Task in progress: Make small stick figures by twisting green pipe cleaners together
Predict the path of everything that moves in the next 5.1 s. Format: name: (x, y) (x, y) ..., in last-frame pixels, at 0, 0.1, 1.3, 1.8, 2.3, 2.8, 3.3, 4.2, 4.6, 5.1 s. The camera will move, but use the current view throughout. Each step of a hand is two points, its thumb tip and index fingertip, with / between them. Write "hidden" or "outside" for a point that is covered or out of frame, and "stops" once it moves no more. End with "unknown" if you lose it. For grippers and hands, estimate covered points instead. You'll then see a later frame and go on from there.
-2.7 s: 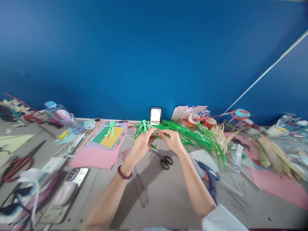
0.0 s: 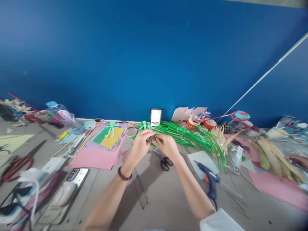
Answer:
left hand: (152, 136)/(157, 134) (151, 137)/(158, 135) (155, 140)/(160, 142) (148, 133)/(150, 131) (155, 140)/(161, 134) (159, 140)/(163, 133) (158, 140)/(159, 142) (158, 141)/(161, 142) (150, 134)/(152, 135) (153, 139)/(156, 141)
right hand: (156, 138)/(156, 144) (157, 139)/(156, 144) (162, 132)/(161, 136) (156, 136)/(156, 143) (161, 134)/(159, 139) (163, 132)/(161, 136) (163, 133)/(159, 135) (162, 134)/(164, 142) (155, 136)/(155, 142) (159, 137)/(160, 142)

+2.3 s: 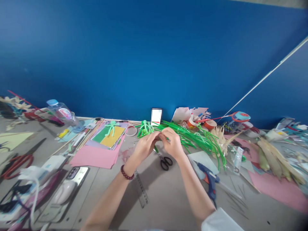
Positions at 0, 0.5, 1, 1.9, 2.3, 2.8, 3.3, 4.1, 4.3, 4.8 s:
green pipe cleaner stick figure: (151, 137) (152, 137) (152, 137) (154, 139) (149, 135) (150, 137) (155, 142) (150, 138) (150, 138) (154, 146)
left hand: (155, 139)/(161, 134) (159, 140)/(163, 133) (158, 140)/(160, 142) (159, 141)/(162, 141) (151, 134)/(153, 134) (153, 138)/(156, 140) (160, 143)/(163, 143) (155, 138)/(154, 142) (154, 141)/(154, 146) (159, 145)/(159, 149)
right hand: (162, 134)/(160, 139) (164, 132)/(161, 136) (163, 132)/(160, 134) (163, 134)/(165, 142) (156, 136)/(155, 141) (160, 137)/(160, 142) (164, 138)/(167, 145) (158, 139)/(158, 143) (159, 143)/(160, 148) (162, 143)/(164, 149)

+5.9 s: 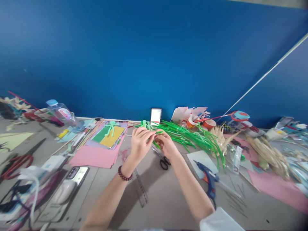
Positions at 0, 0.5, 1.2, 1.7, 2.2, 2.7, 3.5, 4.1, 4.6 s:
green pipe cleaner stick figure: (151, 135) (150, 135) (150, 135) (148, 135) (147, 137) (147, 137) (148, 133) (149, 134) (150, 127)
left hand: (154, 135)/(156, 133) (152, 134)/(155, 133) (153, 135)/(157, 133) (151, 133)/(153, 135) (152, 136)/(154, 136) (148, 136)/(152, 139) (151, 134)/(154, 134) (152, 134)/(154, 136) (143, 125)/(146, 127)
right hand: (156, 135)/(157, 133) (156, 133)/(155, 136) (157, 133)/(159, 138) (157, 135)/(154, 130) (157, 137)/(152, 135) (155, 137)/(152, 136) (157, 133)/(156, 133) (156, 136)/(154, 135) (163, 130)/(161, 127)

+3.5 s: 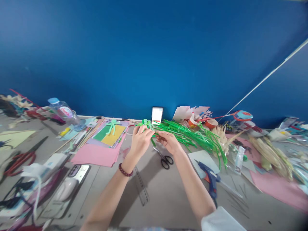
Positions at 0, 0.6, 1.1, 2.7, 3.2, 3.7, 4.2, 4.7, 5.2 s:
green pipe cleaner stick figure: (149, 132) (151, 133) (151, 126) (147, 127) (145, 133) (144, 132) (142, 132) (141, 134) (140, 145)
left hand: (152, 133)/(156, 133) (153, 133)/(155, 135) (144, 124)/(147, 126) (150, 128)/(149, 130) (155, 133)/(156, 131) (155, 132)/(155, 131) (153, 130)/(152, 133) (153, 131)/(151, 135) (150, 142)/(149, 145)
right hand: (159, 132)/(157, 133) (158, 135)/(155, 134) (164, 129)/(162, 126) (159, 137)/(157, 134) (162, 130)/(160, 130) (162, 130)/(162, 132) (165, 142)/(164, 144) (168, 163)/(167, 161) (162, 157)/(162, 159)

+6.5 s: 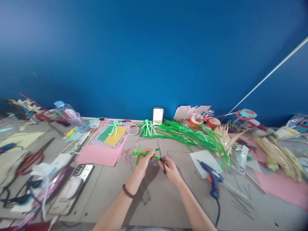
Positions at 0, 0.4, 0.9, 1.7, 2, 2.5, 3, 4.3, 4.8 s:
green pipe cleaner stick figure: (145, 153) (145, 153) (145, 154) (146, 154) (145, 153) (145, 154) (145, 154) (150, 153) (156, 150)
left hand: (155, 150)/(154, 154) (155, 150)/(154, 154) (155, 151)/(154, 154) (154, 151)/(153, 153) (153, 150)/(153, 153) (150, 150)/(150, 152) (156, 151)/(155, 154) (162, 156)/(161, 156) (158, 152)/(158, 153)
right hand: (157, 162)/(162, 164) (158, 162)/(163, 165) (161, 160)/(161, 164) (158, 164)/(163, 165) (163, 158)/(166, 163) (165, 162)/(167, 165) (166, 161)/(166, 159) (163, 160)/(165, 149) (166, 158)/(165, 155)

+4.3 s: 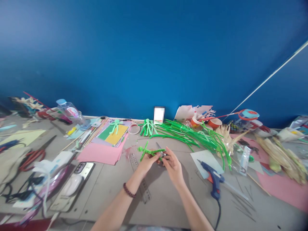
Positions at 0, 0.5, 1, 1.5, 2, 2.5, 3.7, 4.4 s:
green pipe cleaner stick figure: (151, 152) (157, 148) (157, 150) (161, 153) (161, 154) (161, 153) (163, 158) (163, 158)
right hand: (163, 159)/(166, 148) (166, 157)/(165, 154) (164, 159)/(163, 157) (167, 158)/(165, 158) (167, 159)/(165, 159) (166, 158)/(164, 157) (165, 157)/(164, 160) (166, 157)/(165, 161)

